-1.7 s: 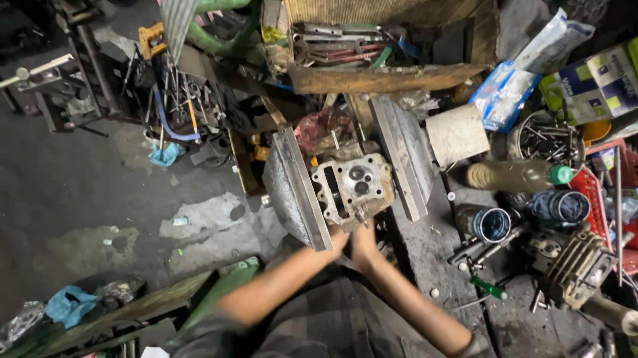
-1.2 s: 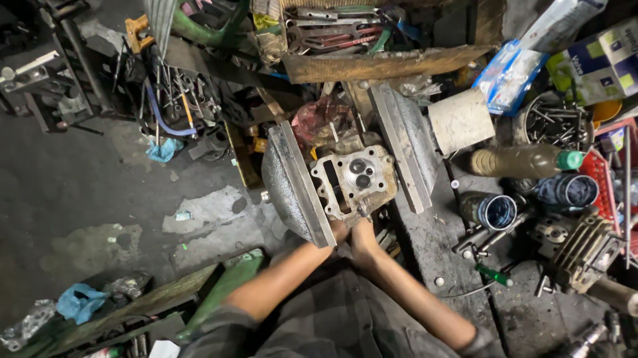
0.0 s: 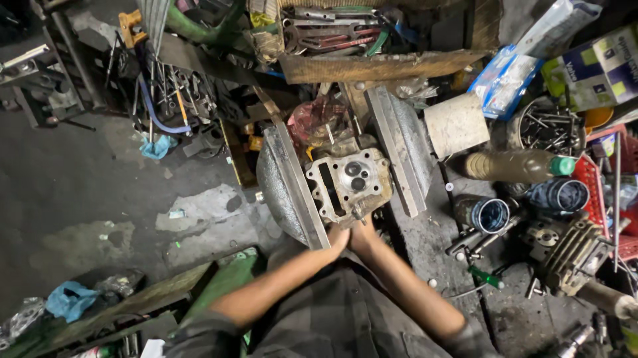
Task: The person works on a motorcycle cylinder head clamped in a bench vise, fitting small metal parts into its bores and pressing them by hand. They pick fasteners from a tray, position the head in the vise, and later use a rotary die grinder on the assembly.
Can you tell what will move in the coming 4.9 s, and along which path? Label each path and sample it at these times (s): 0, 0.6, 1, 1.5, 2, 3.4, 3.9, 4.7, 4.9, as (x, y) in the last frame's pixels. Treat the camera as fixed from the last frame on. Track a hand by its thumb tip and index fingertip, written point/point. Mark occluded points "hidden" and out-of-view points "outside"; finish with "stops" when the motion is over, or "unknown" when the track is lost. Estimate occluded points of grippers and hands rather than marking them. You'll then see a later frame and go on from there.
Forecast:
left hand: (355, 210)/(351, 200) (353, 200)/(354, 190) (353, 206)/(353, 194) (360, 216)/(359, 203) (352, 205)/(351, 196) (355, 197)/(357, 191) (347, 185)/(350, 182) (314, 240)/(322, 233) (322, 259)/(328, 250)
right hand: (347, 193)/(339, 185) (363, 189)/(346, 183) (357, 189)/(344, 181) (353, 187)/(341, 182) (346, 189)/(335, 184) (356, 191)/(348, 182) (358, 181)/(343, 173) (352, 188)/(343, 192) (353, 190)/(344, 191)

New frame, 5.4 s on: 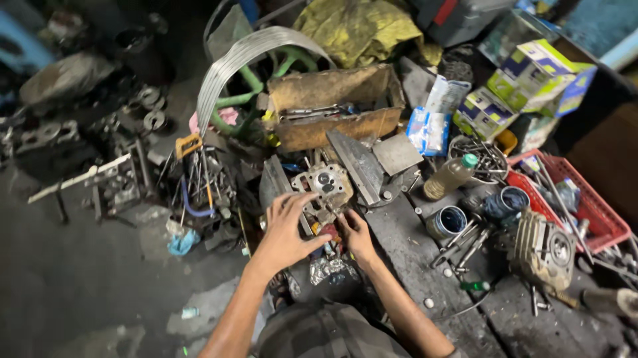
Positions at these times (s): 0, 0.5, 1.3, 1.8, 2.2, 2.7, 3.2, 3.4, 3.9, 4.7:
long thin metal reamer rod: (337, 214) hidden hidden (340, 219) (346, 234) stops
short metal grinding bit: hidden (624, 357) (624, 357) (624, 357) (624, 357) (624, 357) (624, 357) (624, 357) outside (487, 302)
left hand: (328, 241)/(315, 195) (332, 230)/(327, 167) (333, 228)/(325, 169) (292, 238)/(293, 205) (287, 280)/(295, 255) (314, 315)/(326, 305) outside outside outside (497, 338)/(501, 326)
right hand: (338, 210)/(332, 210) (341, 214)/(338, 207) (342, 216)/(345, 201) (345, 236)/(342, 224) (355, 252)/(361, 249) (348, 311)/(347, 306) (471, 351)/(472, 340) outside outside (521, 305)/(529, 306)

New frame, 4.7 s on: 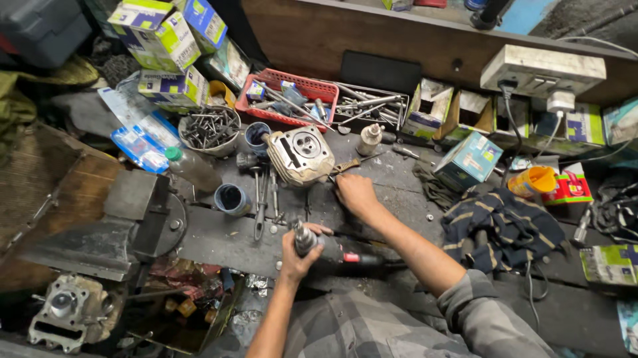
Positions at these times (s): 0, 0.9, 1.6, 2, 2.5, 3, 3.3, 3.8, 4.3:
grey electric drill with red label: (334, 253) (317, 251) (330, 254) (323, 257) (327, 256) (325, 264) (327, 255) (330, 255) (334, 254)
metal T-shaped chuck key: (334, 180) (323, 225) hidden hidden hidden hidden (338, 237) (331, 229) (317, 217)
short metal grinding bit: (297, 227) (292, 235) (298, 239) (293, 236) (294, 238) (296, 243) (303, 232) stops
left hand: (321, 243)/(318, 232) (319, 249)/(301, 238) (315, 250)/(289, 225) (315, 251)/(293, 235) (319, 246)/(300, 229) (302, 254)/(293, 229) (305, 243)/(297, 224) (319, 248)/(295, 227) (323, 248)/(302, 222)
right hand: (338, 189)/(342, 185) (320, 236)/(318, 235) (287, 207)/(306, 216) (281, 204)/(301, 222) (293, 205)/(306, 220) (309, 249)/(315, 237) (329, 222)/(325, 222) (325, 231)/(324, 220) (310, 223)/(302, 206)

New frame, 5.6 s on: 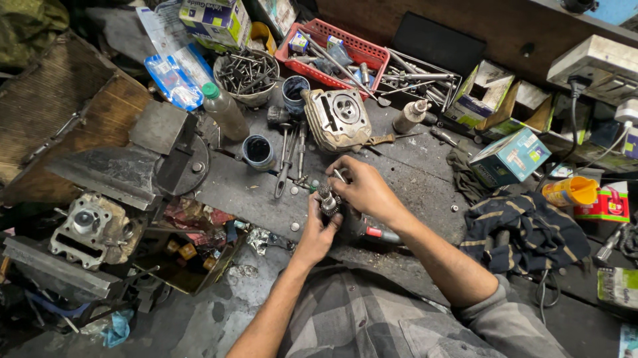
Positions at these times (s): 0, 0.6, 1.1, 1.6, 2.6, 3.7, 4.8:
grey electric drill with red label: (356, 226) (344, 227) (350, 219) (343, 219) (357, 223) (347, 224) (269, 267)
metal T-shaped chuck key: (340, 177) (352, 191) (363, 195) hidden hidden hidden hidden
long thin metal reamer rod: (164, 228) (164, 228) (164, 228) (164, 228) (164, 228) hidden (191, 245)
short metal grinding bit: (325, 195) (323, 198) (322, 199) (313, 204) hidden hidden hidden
left hand: (341, 214)/(329, 191) (338, 214)/(324, 190) (339, 221)/(314, 187) (349, 233)/(313, 196) (334, 227)/(312, 196) (343, 226)/(315, 210) (219, 241)/(221, 233)
right hand: (332, 182)/(332, 175) (333, 161)/(338, 185) (361, 194)/(368, 196) (338, 204)/(336, 187) (439, 71)/(448, 53) (376, 245)/(372, 225) (273, 285)/(273, 274)

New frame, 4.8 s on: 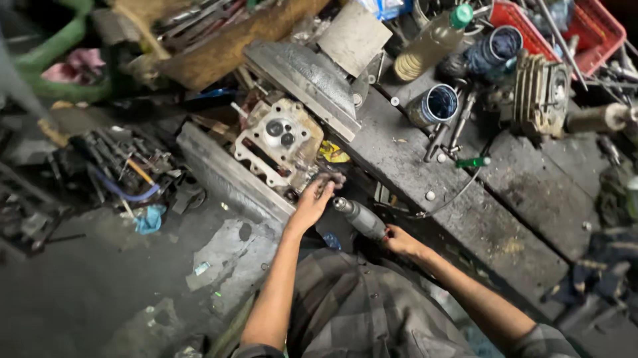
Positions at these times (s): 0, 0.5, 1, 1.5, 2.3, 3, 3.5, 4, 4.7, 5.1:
grey electric drill with red label: (366, 221) (356, 217) (354, 214) (354, 208) (356, 206) (356, 207) (356, 205) (355, 205) (352, 201) (351, 201)
long thin metal reamer rod: (321, 181) (320, 181) (319, 181) (320, 172) (316, 167) (315, 166) (313, 162) stops
left hand: (335, 182)/(334, 174) (332, 192)/(336, 180) (355, 194)/(354, 187) (355, 177)/(353, 185) (305, 149)/(319, 146) (312, 144)/(316, 140) (311, 147)/(316, 142) (307, 145)/(317, 143) (306, 152)/(311, 145) (309, 151)/(309, 143)
right hand: (369, 239)/(366, 228) (363, 244)/(360, 223) (358, 232)/(361, 225) (357, 230)/(350, 223) (356, 230)/(352, 229) (357, 229)/(355, 230) (357, 228)/(357, 229) stops

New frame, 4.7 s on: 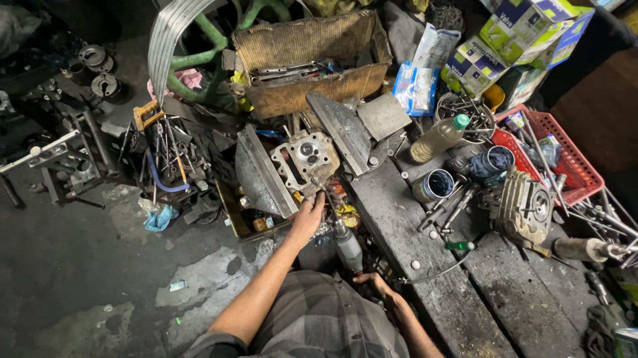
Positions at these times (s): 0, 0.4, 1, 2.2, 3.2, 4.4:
left hand: (325, 191)/(330, 190) (327, 192)/(329, 188) (325, 192)/(327, 191) (331, 200)/(327, 198) (329, 202)/(315, 200) (327, 203)/(317, 204)

